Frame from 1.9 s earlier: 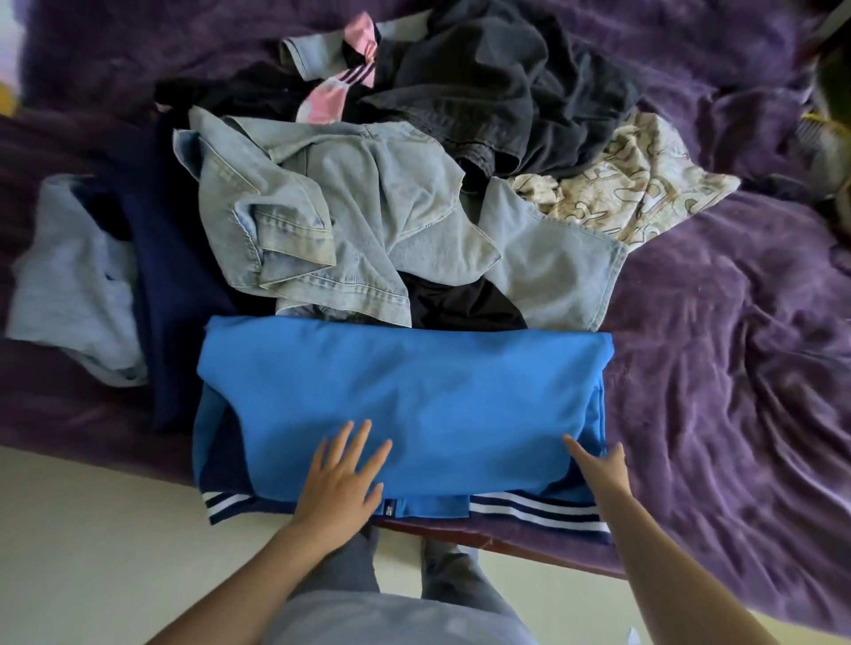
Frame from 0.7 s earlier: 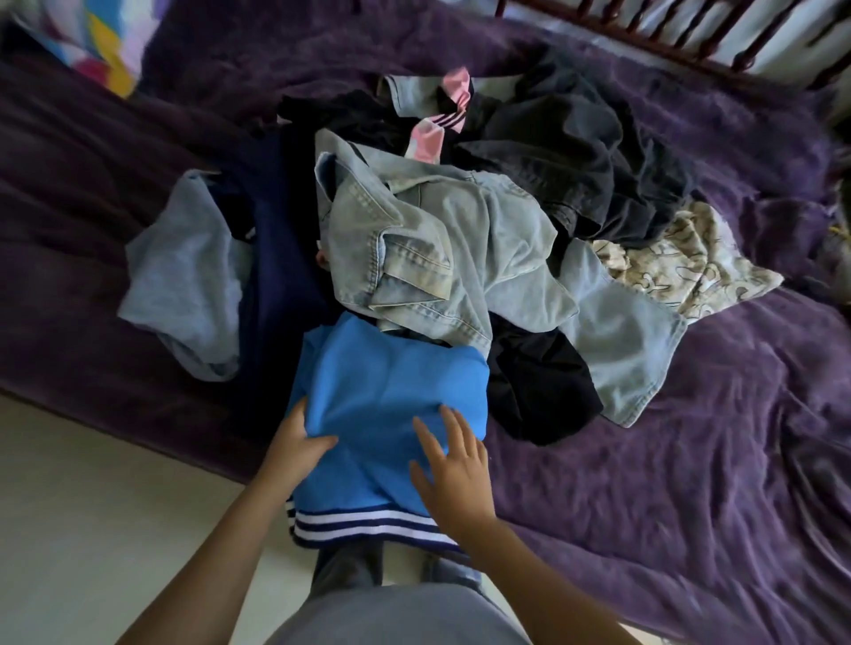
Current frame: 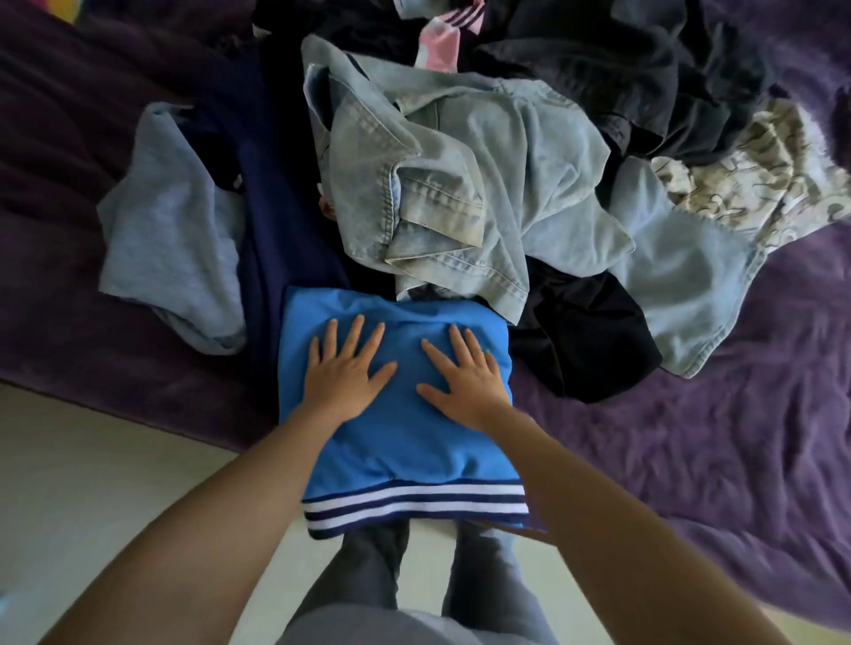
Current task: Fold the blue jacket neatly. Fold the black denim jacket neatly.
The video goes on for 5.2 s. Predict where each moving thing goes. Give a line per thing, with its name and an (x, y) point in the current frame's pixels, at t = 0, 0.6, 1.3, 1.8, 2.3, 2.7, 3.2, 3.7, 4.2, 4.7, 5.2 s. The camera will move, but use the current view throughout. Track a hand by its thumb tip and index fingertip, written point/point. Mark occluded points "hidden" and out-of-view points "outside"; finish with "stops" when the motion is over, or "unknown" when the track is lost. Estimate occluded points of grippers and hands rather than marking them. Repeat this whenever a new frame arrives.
blue jacket with striped hem: (403, 406) (403, 388) (406, 386) (404, 367) (454, 358) outside outside outside stops
left hand: (392, 362)/(377, 319) (394, 551)/(378, 438) (355, 549)/(395, 453) (378, 424)/(399, 415) (420, 371)/(457, 347) outside outside outside/(845, 262) (626, 285)/(601, 227) (504, 137)/(488, 80) (500, 75)/(473, 40)
right hand: (417, 385)/(425, 333) (469, 499)/(433, 436) (452, 555)/(439, 449) (461, 508)/(440, 421) (538, 458)/(500, 390) outside outside outside outside (741, 176)/(743, 119) (671, 113)/(679, 73)

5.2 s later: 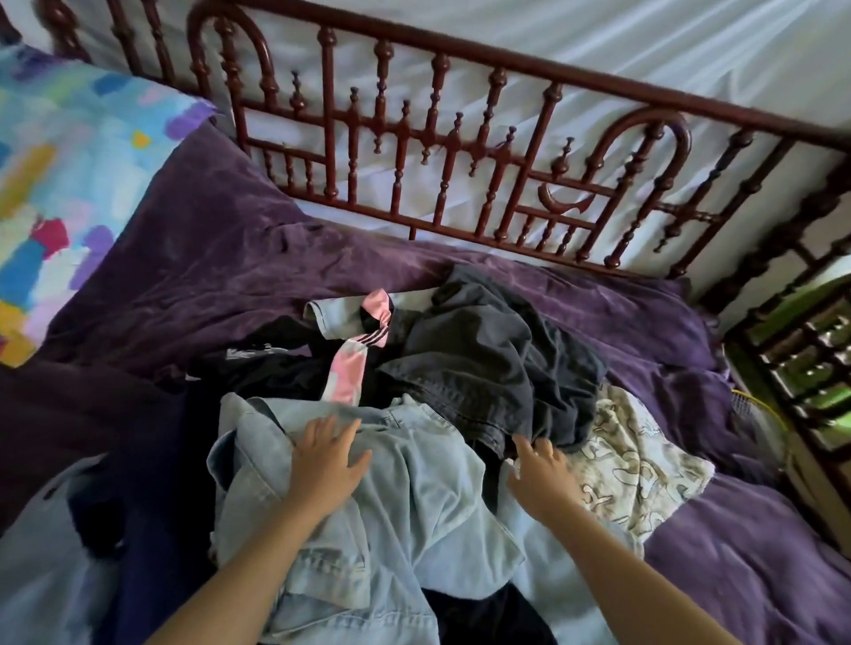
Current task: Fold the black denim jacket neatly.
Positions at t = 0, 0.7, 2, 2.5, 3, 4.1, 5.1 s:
black denim jacket: (495, 362) (499, 362) (563, 424) (709, 289) (592, 560) outside outside
left hand: (375, 444)/(357, 408) (399, 491)/(380, 461) (585, 627)/(523, 407) unknown
right hand: (511, 468)/(513, 430) (471, 447)/(479, 401) outside unknown

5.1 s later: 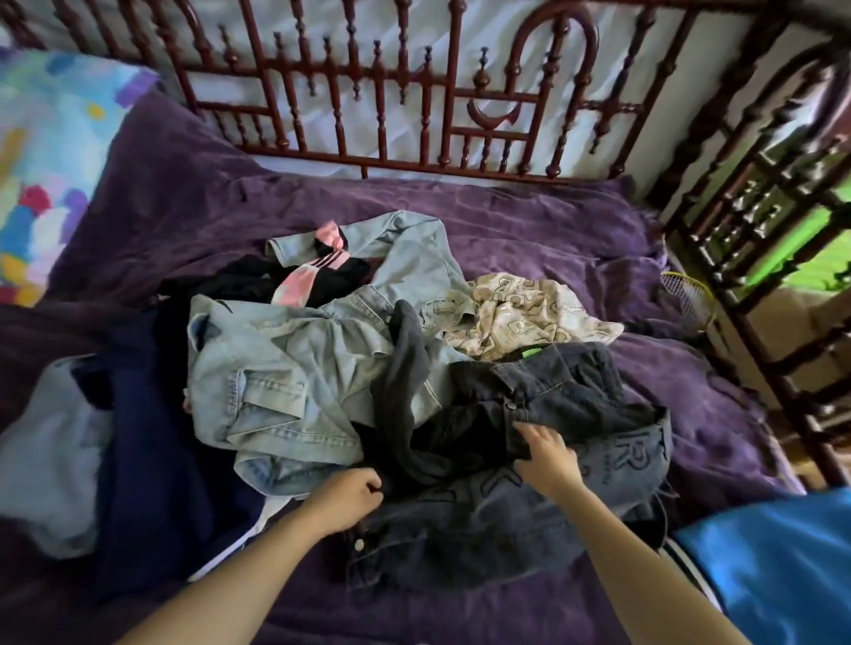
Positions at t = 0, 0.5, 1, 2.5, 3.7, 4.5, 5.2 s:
black denim jacket: (512, 459) (543, 478) (531, 459) (734, 458) (404, 437) (445, 462) (366, 354)
left hand: (384, 489)/(383, 480) (445, 484)/(447, 455) (421, 477)/(409, 468) (611, 342)/(602, 281) (214, 225)/(300, 194) (405, 242)/(442, 180) unknown
right hand: (516, 458)/(516, 418) (668, 569)/(654, 554) (561, 406)/(577, 377) unknown

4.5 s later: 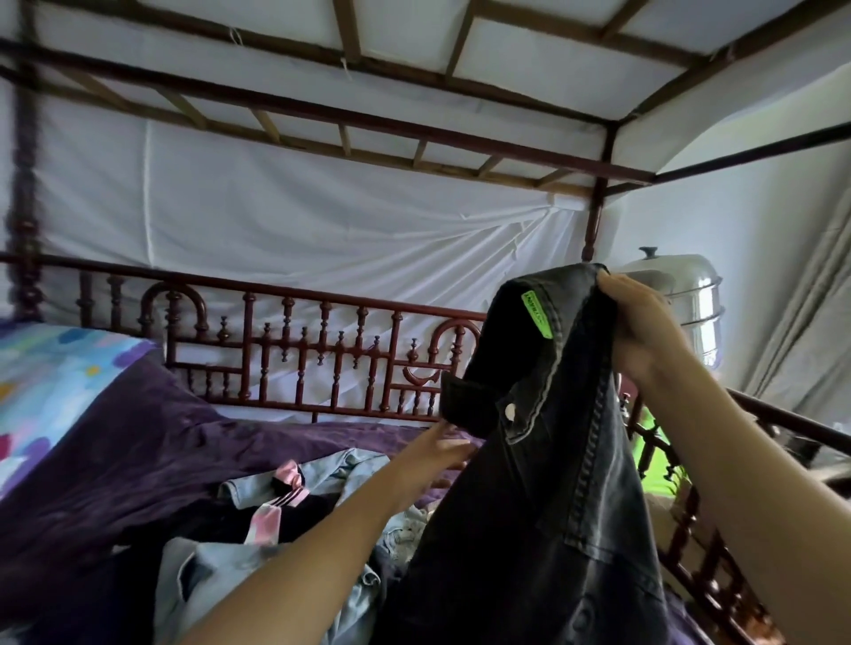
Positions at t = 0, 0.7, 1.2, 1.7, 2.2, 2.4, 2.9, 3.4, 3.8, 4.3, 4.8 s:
black denim jacket: (539, 512) (498, 481) (449, 394) (396, 590) (387, 534) (389, 558) (352, 633) (374, 621) (388, 639) (385, 625) (389, 636)
left hand: (491, 443)/(478, 421) (412, 299)/(414, 295) (407, 170)/(397, 160) (356, 519)/(358, 492) (362, 398)/(359, 387) (379, 469)/(359, 430) outside outside outside outside outside
right hand: (584, 277)/(595, 288) (604, 285)/(608, 287) (592, 243)/(597, 250) (494, 520)/(495, 518) (472, 408)/(471, 411) (460, 444)/(482, 441) outside (563, 525)/(555, 512) outside outside outside

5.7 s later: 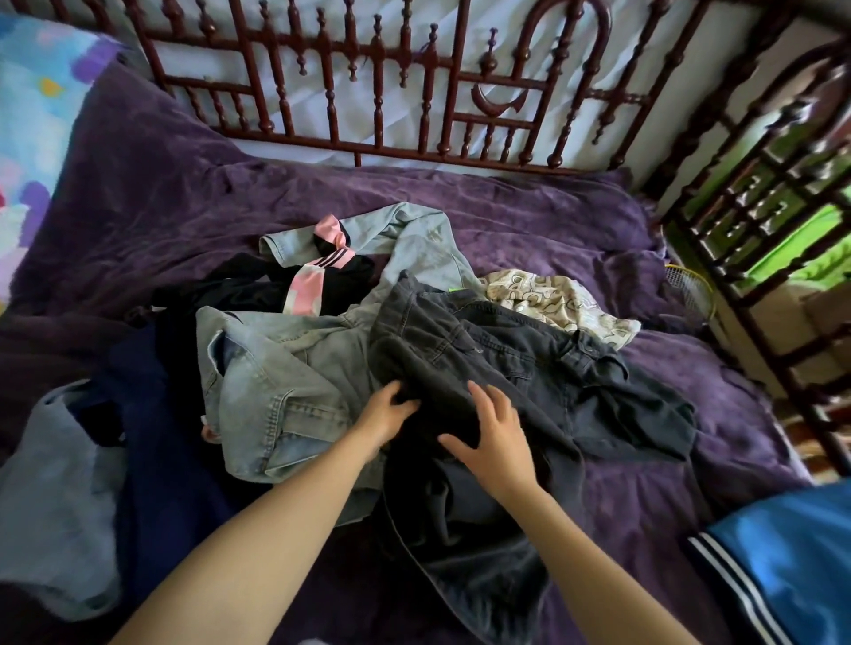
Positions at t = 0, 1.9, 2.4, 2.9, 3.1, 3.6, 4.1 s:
black denim jacket: (499, 419) hidden (423, 418) (428, 442) (417, 445) (424, 438) (433, 484)
right hand: (447, 428)/(471, 378) (259, 375)/(272, 336) (436, 591)/(438, 550) (485, 604)/(481, 631) (517, 606)/(510, 628) (506, 528)/(511, 538) (607, 472)/(597, 498)

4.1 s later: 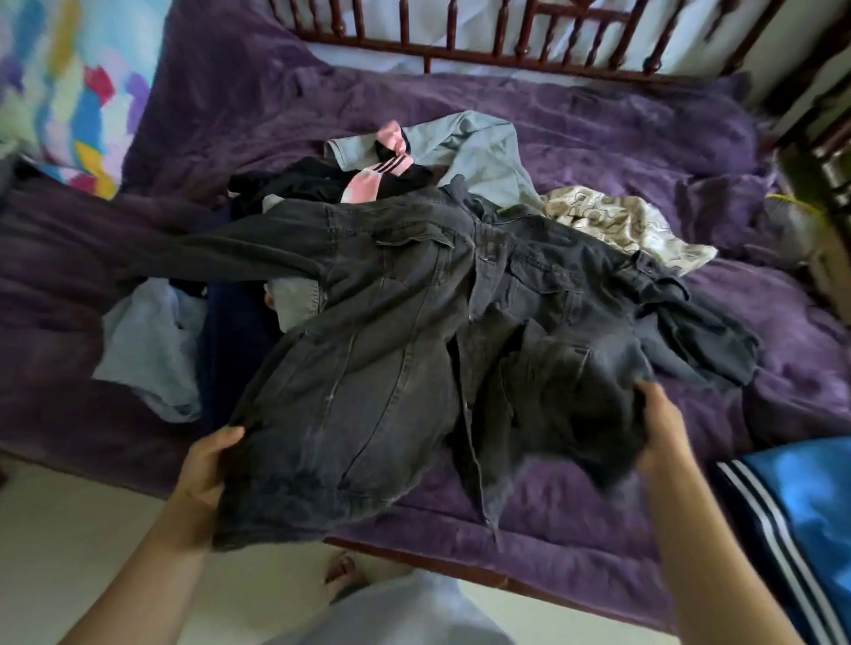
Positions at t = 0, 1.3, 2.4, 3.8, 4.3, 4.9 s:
black denim jacket: (452, 346) (454, 394) (478, 385) (471, 365) (475, 350) (462, 353)
left hand: (242, 412)/(284, 396) (242, 562)/(252, 533) (454, 506)/(434, 478) (528, 405)/(513, 398) (529, 406)/(519, 406) (541, 415)/(547, 421)
right hand: (631, 362)/(615, 387) (645, 620)/(672, 602) (691, 587)/(672, 565) (680, 372)/(669, 356) (689, 322)/(692, 316) outside

